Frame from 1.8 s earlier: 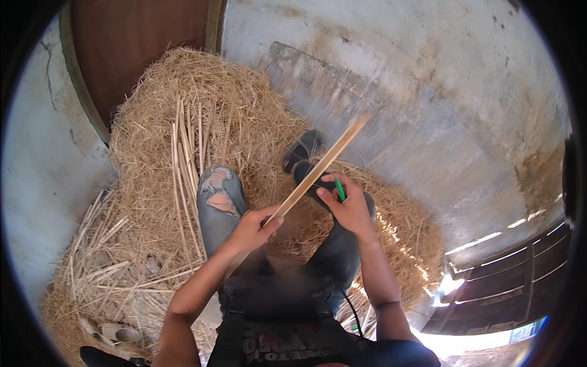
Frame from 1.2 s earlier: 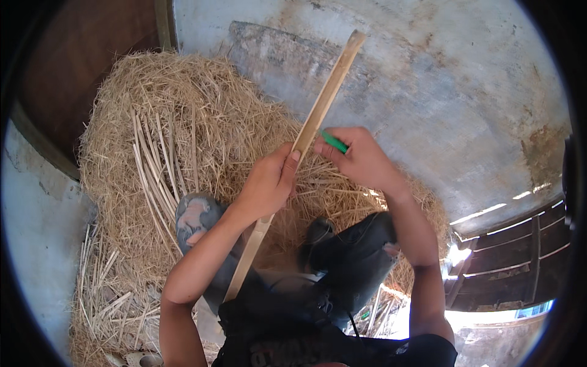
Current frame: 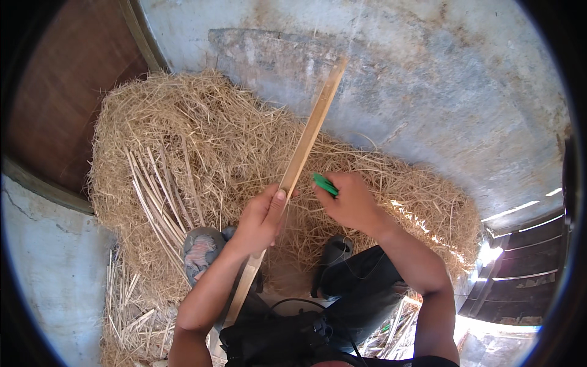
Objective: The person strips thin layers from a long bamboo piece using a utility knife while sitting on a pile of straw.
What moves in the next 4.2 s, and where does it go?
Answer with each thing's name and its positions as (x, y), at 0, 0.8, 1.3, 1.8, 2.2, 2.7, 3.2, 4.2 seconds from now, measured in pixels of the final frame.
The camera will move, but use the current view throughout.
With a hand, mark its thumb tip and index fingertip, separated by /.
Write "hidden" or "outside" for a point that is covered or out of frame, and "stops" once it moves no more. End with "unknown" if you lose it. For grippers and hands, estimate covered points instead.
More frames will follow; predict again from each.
long bamboo strip: (286, 189) (286, 214) (271, 215) (273, 212) (282, 224) (281, 215) (275, 217) (289, 242)
green utility knife: (327, 185) (370, 117) (309, 178) (311, 184) (366, 125) (375, 160) (294, 208) (390, 143)
left hand: (282, 191)/(295, 194) (283, 221)/(286, 217) (270, 223)/(267, 218) (271, 220)/(267, 219) (279, 234)/(279, 230) (279, 236)/(285, 238) (279, 226)/(285, 230) (283, 253)/(294, 255)
right hand: (317, 188)/(327, 193) (371, 130)/(374, 136) (320, 190)/(327, 191) (320, 195)/(326, 191) (365, 138)/(369, 144) (366, 160)/(367, 171) (310, 215)/(314, 212) (393, 152)/(395, 155)

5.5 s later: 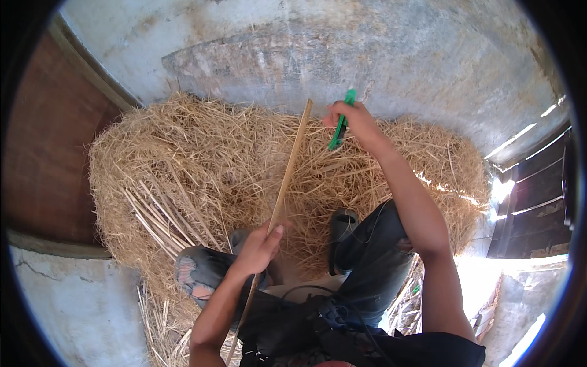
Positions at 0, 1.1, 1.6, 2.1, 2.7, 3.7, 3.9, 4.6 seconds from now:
long bamboo strip: (276, 216) (278, 219) (281, 227) (278, 229) (275, 218) (276, 220) (261, 218) (285, 206)
green utility knife: (342, 121) (334, 128) (331, 116) (331, 127) (332, 124) (316, 128) (309, 152) (331, 123)
left hand: (281, 228)/(288, 226) (285, 228)/(289, 224) (287, 235)/(289, 224) (280, 239)/(278, 228) (275, 232)/(273, 219) (277, 231)/(270, 218) (265, 225)/(256, 217) (283, 244)/(286, 213)
right hand: (332, 104)/(334, 120) (323, 137)/(334, 140) (333, 126)/(340, 131) (333, 137)/(339, 142) (312, 131)/(328, 139) (303, 135)/(319, 138) (292, 167)/(316, 162) (308, 113)/(322, 123)

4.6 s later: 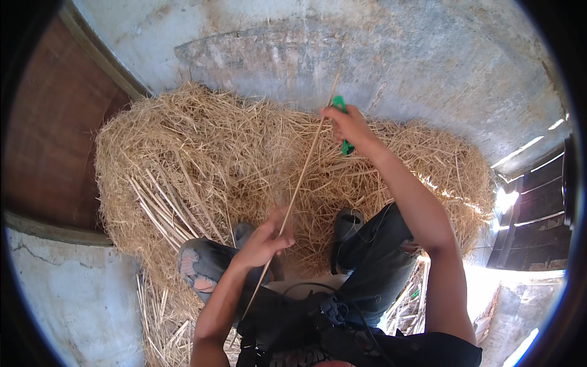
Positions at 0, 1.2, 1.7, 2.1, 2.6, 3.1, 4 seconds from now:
long bamboo strip: (293, 202) (266, 194) (266, 200) (265, 203) (294, 220) (272, 204) (259, 199)
green utility knife: (343, 122) (278, 196) (279, 200) (278, 194) (360, 115) (299, 176) (277, 179)
left hand: (289, 240)/(293, 210) (270, 214)/(275, 201) (272, 211)/(277, 206) (270, 217)/(277, 209) (281, 252)/(289, 243) (270, 226)/(276, 214) (259, 219)/(263, 209)
right hand: (321, 111)/(334, 121) (289, 204)/(296, 199) (293, 208)/(298, 202) (289, 198)/(294, 192) (367, 125)/(370, 125) (312, 188)/(317, 185) (287, 173)/(292, 174)

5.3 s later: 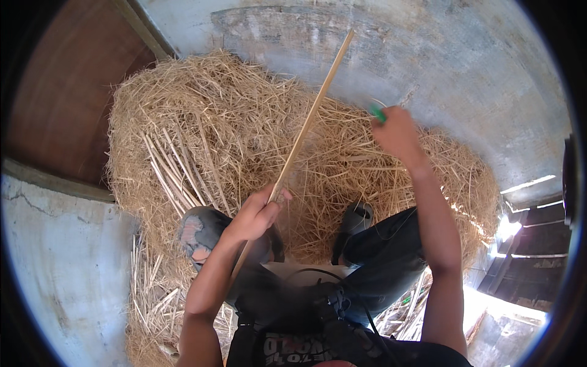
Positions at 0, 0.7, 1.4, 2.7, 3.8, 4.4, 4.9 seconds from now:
long bamboo strip: (284, 172) (285, 174) (287, 178) (316, 184) (305, 187) (282, 186) (286, 191)
green utility knife: (380, 116) (299, 178) (332, 123) (401, 93) (367, 117) (302, 172) (322, 145)
left hand: (276, 206)/(287, 198) (280, 197)/(288, 187) (277, 209)/(279, 197) (285, 238)/(292, 230) (299, 201)/(303, 179) (281, 187)/(288, 175) (283, 197)/(291, 185)
right hand: (376, 126)/(379, 126) (311, 185)/(315, 181) (348, 125)/(350, 126) (399, 101)/(395, 70) (345, 104)/(348, 102) (314, 182)/(321, 178) (333, 159)/(337, 158)

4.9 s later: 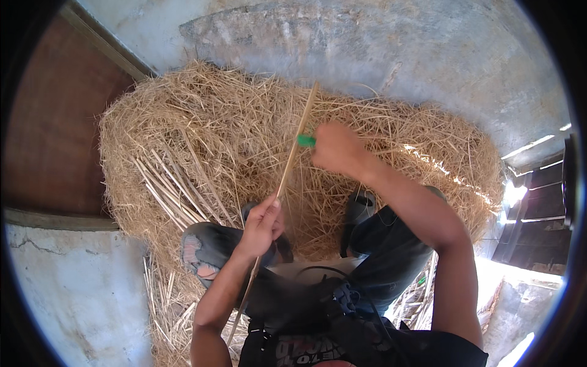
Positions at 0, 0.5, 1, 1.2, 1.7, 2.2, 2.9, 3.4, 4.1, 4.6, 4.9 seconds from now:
green utility knife: (309, 141) (330, 95) (351, 107) (331, 120) (353, 99) (302, 172) (378, 85) (306, 149) (308, 150) (327, 99) (394, 81)
left hand: (276, 201)/(283, 187) (279, 207)/(285, 190) (280, 202)/(289, 185) (276, 202)/(284, 184) (287, 206)/(287, 183) (286, 203)/(276, 175) (287, 219)/(278, 188) (281, 207)/(271, 179) (281, 204)/(270, 175) (283, 208)/(276, 180) (286, 217)/(279, 189)
right hand: (322, 154)/(326, 151) (334, 111)/(341, 113) (346, 113)/(339, 78) (337, 128)/(316, 91) (352, 106)/(341, 73) (316, 179)/(321, 173) (379, 95)/(382, 100) (318, 158)/(322, 155) (320, 158)/(325, 157) (330, 117)/(336, 114) (389, 90)/(396, 95)

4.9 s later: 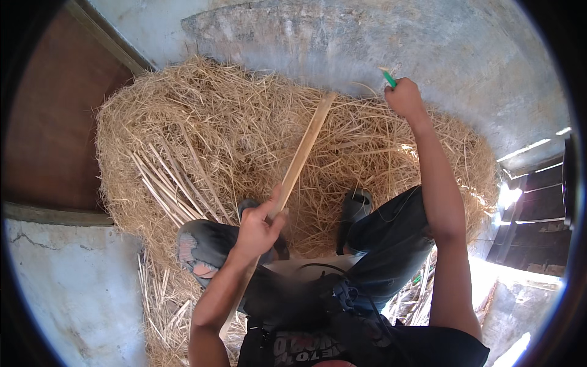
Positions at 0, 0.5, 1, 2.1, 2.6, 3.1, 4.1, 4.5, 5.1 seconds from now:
long bamboo strip: (280, 202) (249, 184) (254, 191) (261, 196) (262, 197) (242, 194) (243, 191) (238, 192) (266, 195)
green utility knife: (391, 81) (308, 154) (295, 183) (298, 193) (296, 196) (298, 194) (301, 187) (305, 177) (296, 186)
left hand: (284, 214)/(277, 185) (268, 188)/(259, 189) (278, 191)/(269, 185) (281, 203)/(276, 193) (276, 203)/(274, 194) (253, 190)/(247, 188) (261, 191)/(256, 185) (249, 185)/(245, 184) (279, 196)/(280, 191)
right hand: (386, 90)/(393, 95) (320, 159)/(324, 156) (312, 183)/(311, 180) (311, 188)/(312, 187) (308, 192)/(311, 191) (310, 190)/(310, 187) (313, 185)/(311, 183) (320, 176)/(319, 174) (309, 182)/(312, 183)

